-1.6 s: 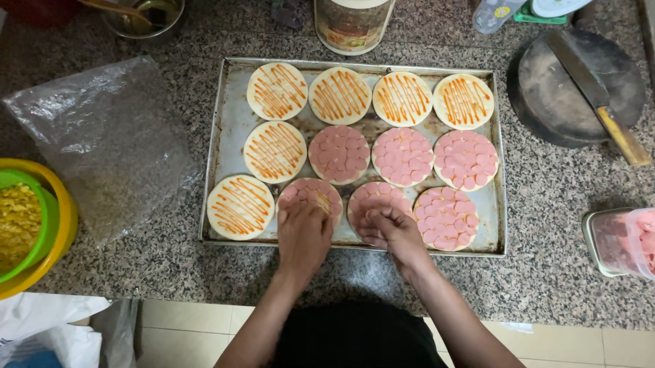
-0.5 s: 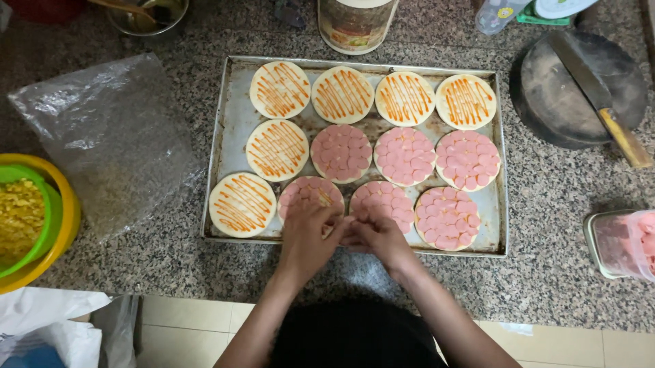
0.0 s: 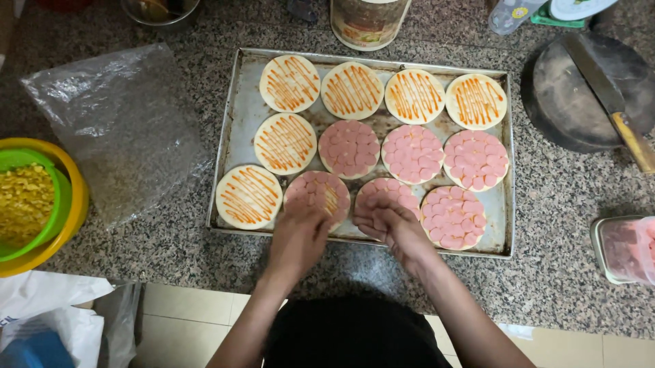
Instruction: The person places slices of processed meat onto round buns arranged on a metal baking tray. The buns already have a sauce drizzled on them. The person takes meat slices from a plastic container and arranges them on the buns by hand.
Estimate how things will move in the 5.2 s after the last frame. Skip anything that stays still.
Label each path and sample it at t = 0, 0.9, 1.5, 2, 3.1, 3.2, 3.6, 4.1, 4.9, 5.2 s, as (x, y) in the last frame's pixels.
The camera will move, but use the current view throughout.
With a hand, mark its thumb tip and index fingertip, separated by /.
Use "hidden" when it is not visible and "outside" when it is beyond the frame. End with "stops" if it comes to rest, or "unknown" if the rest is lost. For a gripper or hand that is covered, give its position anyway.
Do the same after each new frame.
handful of pink meat slices: (376, 218) (371, 221) (360, 226) (357, 223) (370, 213) (369, 212) (368, 215) (361, 221) (367, 221) (374, 219)
left hand: (333, 223)/(330, 222) (316, 209)/(307, 218) (350, 214)/(347, 215) (343, 209)/(340, 208) (330, 191)/(321, 193) (331, 191)/(323, 194) (329, 188)/(322, 192) (358, 209)/(355, 208) (339, 202)/(332, 204) (333, 200)/(325, 206)
right hand: (375, 211)/(367, 203) (366, 207)/(359, 216) (359, 210)/(355, 209) (353, 206)/(346, 209) (366, 207)/(361, 205) (367, 205)/(361, 204) (364, 204)/(357, 201) (361, 205)/(354, 202) (367, 212)/(355, 205) (371, 205)/(368, 214)

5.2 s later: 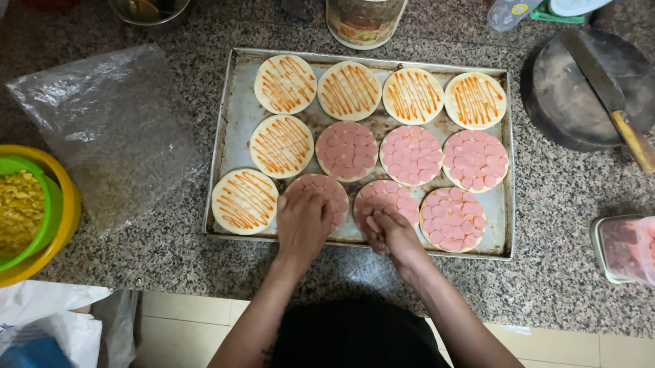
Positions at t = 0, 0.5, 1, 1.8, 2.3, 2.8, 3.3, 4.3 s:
handful of pink meat slices: (374, 222) (358, 218) (363, 214) (366, 219) (366, 215) (368, 226) (365, 230) (330, 212)
left hand: (332, 203)/(324, 209) (342, 202)/(334, 207) (316, 210)/(313, 209) (328, 212)/(316, 217) (276, 210)/(275, 212) (297, 222)/(298, 215) (289, 215)/(293, 212) (326, 217)/(321, 214)
right hand: (371, 208)/(368, 217) (362, 213)/(356, 206) (364, 209)/(358, 203) (364, 215)/(360, 210) (367, 215)/(361, 208) (370, 221)/(363, 213) (367, 228)/(361, 217) (330, 203)/(325, 198)

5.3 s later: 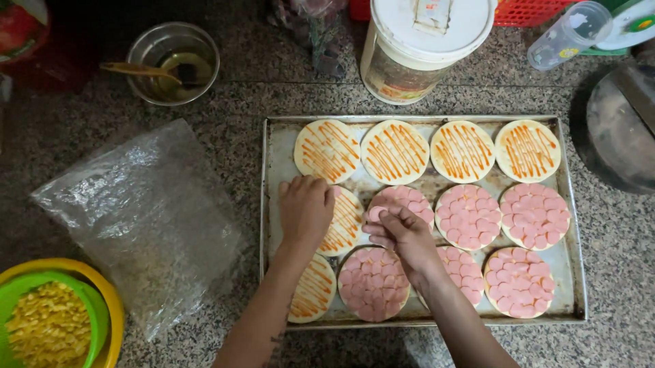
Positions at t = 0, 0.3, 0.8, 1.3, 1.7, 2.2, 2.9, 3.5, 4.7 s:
handful of pink meat slices: (378, 214) (372, 216) (362, 218) (372, 217) (373, 217) (371, 220) (365, 236) (378, 223) (352, 235)
round pink meat slice: hidden hidden hidden hidden hidden hidden (356, 234) (331, 217) (334, 219)
left hand: (331, 192)/(325, 194) (331, 192)/(322, 194) (356, 217)/(354, 213) (316, 206)/(312, 206) (332, 207)/(327, 207) (330, 205)/(325, 209) (358, 236)/(355, 237) (338, 220)/(334, 220) (346, 238)/(343, 237)
right hand: (382, 212)/(377, 211) (374, 216)/(372, 213) (368, 209)/(364, 213) (380, 208)/(375, 214) (377, 210)/(373, 213) (377, 210)/(372, 215) (357, 222)/(359, 231) (374, 219)/(374, 222) (352, 241)/(350, 235)

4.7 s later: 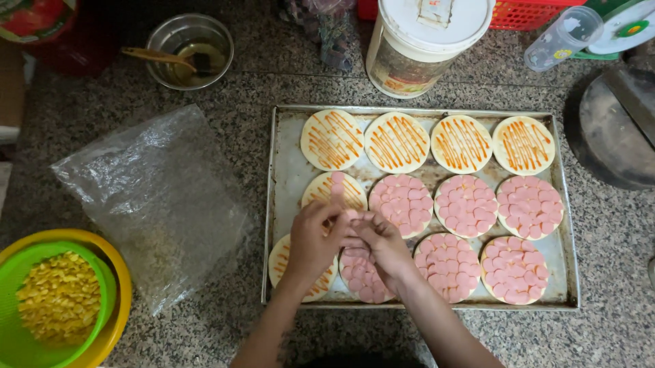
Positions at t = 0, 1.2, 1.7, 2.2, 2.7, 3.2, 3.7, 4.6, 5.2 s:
handful of pink meat slices: hidden hidden hidden hidden hidden outside outside outside (483, 258)
left hand: (348, 217)/(345, 216) (333, 213)/(326, 216) (333, 225)/(333, 217) (351, 234)/(359, 222) (614, 336)/(610, 331) outside outside (642, 299)/(633, 285) (486, 259)/(482, 250)
right hand: (353, 223)/(351, 218) (375, 221)/(370, 222) (378, 219)/(372, 221) (410, 239)/(401, 241) (634, 269)/(597, 258) outside outside outside (488, 250)/(480, 258)

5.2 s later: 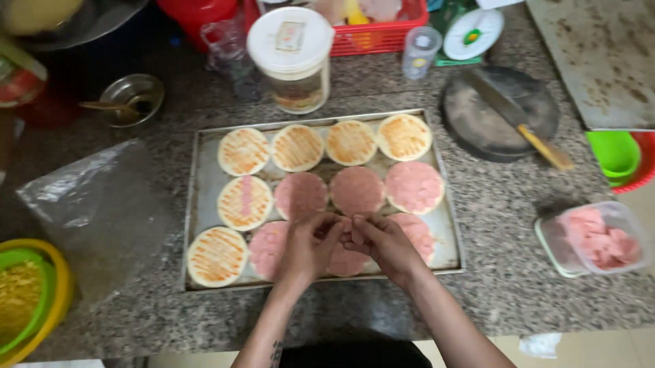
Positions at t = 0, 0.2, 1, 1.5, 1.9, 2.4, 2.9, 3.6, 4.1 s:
handful of pink meat slices: (351, 227) (304, 227) (286, 229) (282, 230) (277, 229) (256, 215) (274, 202) (266, 199) (263, 199)
left hand: (345, 224)/(346, 218) (293, 223)/(296, 221) (251, 224)/(250, 226) (250, 226)/(243, 232) (247, 224)/(240, 230) (249, 211)/(245, 210) (241, 183)/(240, 184) (239, 184)/(229, 191) (242, 184)/(236, 183)
right hand: (354, 219)/(349, 227) (306, 219)/(303, 225) (279, 224)/(279, 221) (277, 223)/(278, 223) (274, 221)/(274, 222) (250, 217)/(244, 211) (269, 203)/(269, 195) (265, 191)/(265, 190) (258, 196)/(258, 194)

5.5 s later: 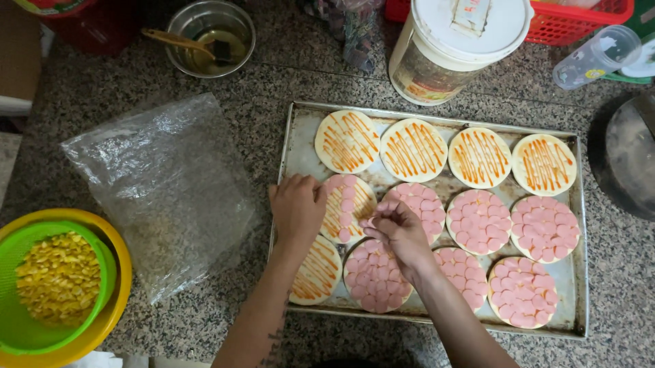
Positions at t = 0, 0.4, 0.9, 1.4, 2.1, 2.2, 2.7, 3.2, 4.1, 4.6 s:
handful of pink meat slices: (377, 219) (366, 217) (358, 216) hidden hidden hidden hidden hidden hidden hidden
left hand: (324, 192)/(317, 194) (341, 198)/(337, 198) (358, 223)/(354, 219) (309, 202)/(304, 205) (318, 202)/(311, 206) (318, 202)/(310, 205) (320, 208)/(318, 205) (414, 293)/(415, 276) outside outside
right hand: (370, 221)/(374, 208) (380, 207)/(374, 200) (371, 213)/(364, 202) (373, 209)/(364, 200) (376, 212)/(367, 208) (377, 211)/(368, 208) (380, 212)/(371, 209) (403, 209)/(387, 211) outside outside

